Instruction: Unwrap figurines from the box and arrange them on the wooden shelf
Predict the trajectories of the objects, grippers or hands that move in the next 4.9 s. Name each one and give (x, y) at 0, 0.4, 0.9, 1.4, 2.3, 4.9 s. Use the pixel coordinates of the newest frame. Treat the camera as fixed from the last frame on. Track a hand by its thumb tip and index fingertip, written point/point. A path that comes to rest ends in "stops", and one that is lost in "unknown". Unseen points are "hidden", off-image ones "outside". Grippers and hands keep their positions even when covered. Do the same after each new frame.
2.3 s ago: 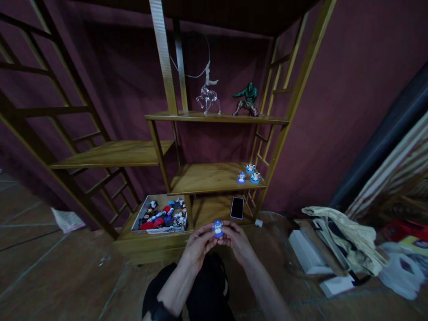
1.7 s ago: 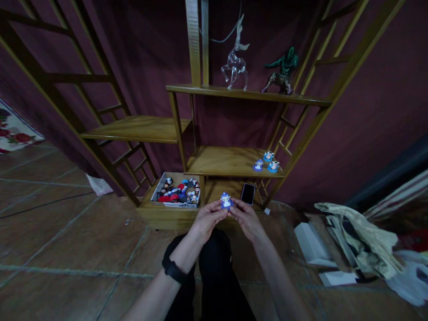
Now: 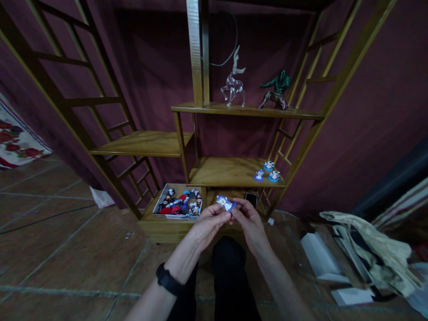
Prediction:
purple and white figurine on round base: (225, 203) (229, 201) (235, 207) (238, 205) (242, 170) (260, 165)
left hand: (232, 214)/(234, 208) (235, 211)/(232, 198) (234, 214)/(236, 203) (238, 212)/(239, 202) (248, 178)/(244, 172) (256, 171)/(256, 162)
right hand: (235, 211)/(235, 202) (238, 205)/(236, 198) (241, 208)/(238, 201) (244, 206)/(241, 201) (233, 217)/(230, 215) (222, 234)/(219, 231)

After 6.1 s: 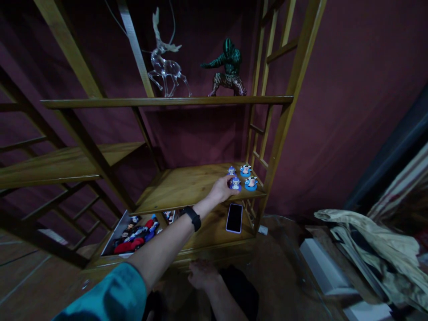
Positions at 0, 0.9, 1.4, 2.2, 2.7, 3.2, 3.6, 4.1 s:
left hand: (239, 194)/(238, 178) (235, 184)/(235, 173) (234, 183)/(233, 183) (236, 188)/(232, 189) (233, 183)/(232, 174) (230, 182)/(238, 174) (234, 181)/(236, 175) (234, 176)/(237, 168)
right hand: (191, 277)/(190, 271) (187, 277)/(186, 271) (188, 276)/(188, 269) (243, 191)/(245, 179) (244, 184)/(240, 177) (239, 185)/(235, 177) (244, 194)/(238, 186) (256, 196)/(254, 188)

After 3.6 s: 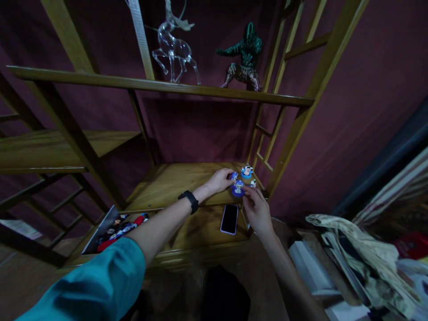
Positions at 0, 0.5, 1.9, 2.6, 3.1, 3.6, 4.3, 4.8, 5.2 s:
left hand: (236, 183)/(238, 177) (235, 177)/(239, 169) (240, 197)/(239, 177) stops
right hand: (247, 199)/(242, 190) (260, 201)/(258, 192) (250, 190)/(257, 182) (251, 191)/(263, 182) (253, 194)/(264, 184) (255, 212)/(260, 198) (253, 216)/(251, 204) (215, 266)/(205, 261) (215, 264)/(207, 261)

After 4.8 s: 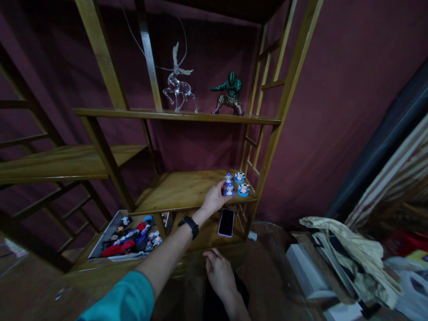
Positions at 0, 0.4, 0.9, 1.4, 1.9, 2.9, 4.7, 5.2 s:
left hand: (232, 198)/(229, 181) (233, 197)/(229, 181) (232, 197)/(229, 182) (225, 182)/(222, 171) (227, 185)/(226, 172) (221, 185)/(220, 175) (223, 192)/(220, 180) (225, 187)/(224, 175)

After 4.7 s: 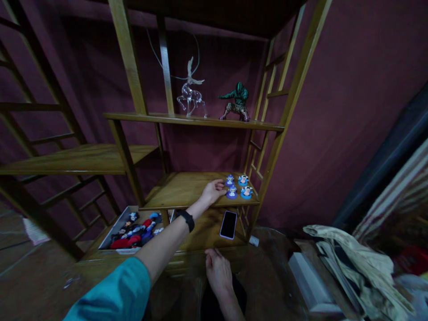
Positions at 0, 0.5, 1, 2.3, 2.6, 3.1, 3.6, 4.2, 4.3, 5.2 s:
small white figurine: hidden hidden hidden hidden hidden hidden hidden (148, 229) (149, 228) (135, 221)
left hand: (227, 193)/(224, 182) (229, 189)/(228, 178) (230, 188)/(230, 177) (123, 234)/(126, 233) (128, 226)/(129, 225) (130, 225)/(131, 224) (125, 230)/(127, 229) (120, 227)/(121, 227) (119, 228)/(122, 226) (133, 223)/(135, 221)
right hand: (212, 258)/(205, 255) (212, 255)/(204, 253) (211, 255)/(203, 253) (185, 273)/(179, 271) (155, 267)/(148, 269) (148, 238)/(142, 236) (153, 232)/(150, 230) (147, 233)/(150, 224) (148, 230)/(149, 227) (137, 218)/(142, 215)

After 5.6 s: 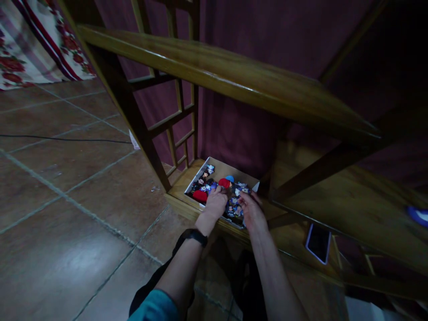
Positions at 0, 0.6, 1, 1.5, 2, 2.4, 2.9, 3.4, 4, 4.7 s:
small white figurine: (238, 193) (240, 207) (236, 205) (236, 197) (234, 191) (240, 188) (241, 187) (238, 188) (241, 187) (237, 188)
left hand: (226, 201)/(231, 203) (226, 198)/(229, 196) (228, 200)/(231, 198) (227, 193)/(225, 185) (231, 195)/(229, 188) (233, 195)/(230, 188) (234, 194)/(231, 188) (232, 193)/(230, 189) (234, 194)/(233, 188) (230, 195)/(229, 190)
right hand: (243, 192)/(245, 189) (244, 206)/(244, 200) (240, 204)/(240, 197) (241, 196)/(243, 191) (237, 191)/(239, 185) (238, 189)/(241, 182) (239, 190)/(241, 182) (236, 191)/(238, 181) (238, 189)/(240, 183) (233, 191)/(236, 184)

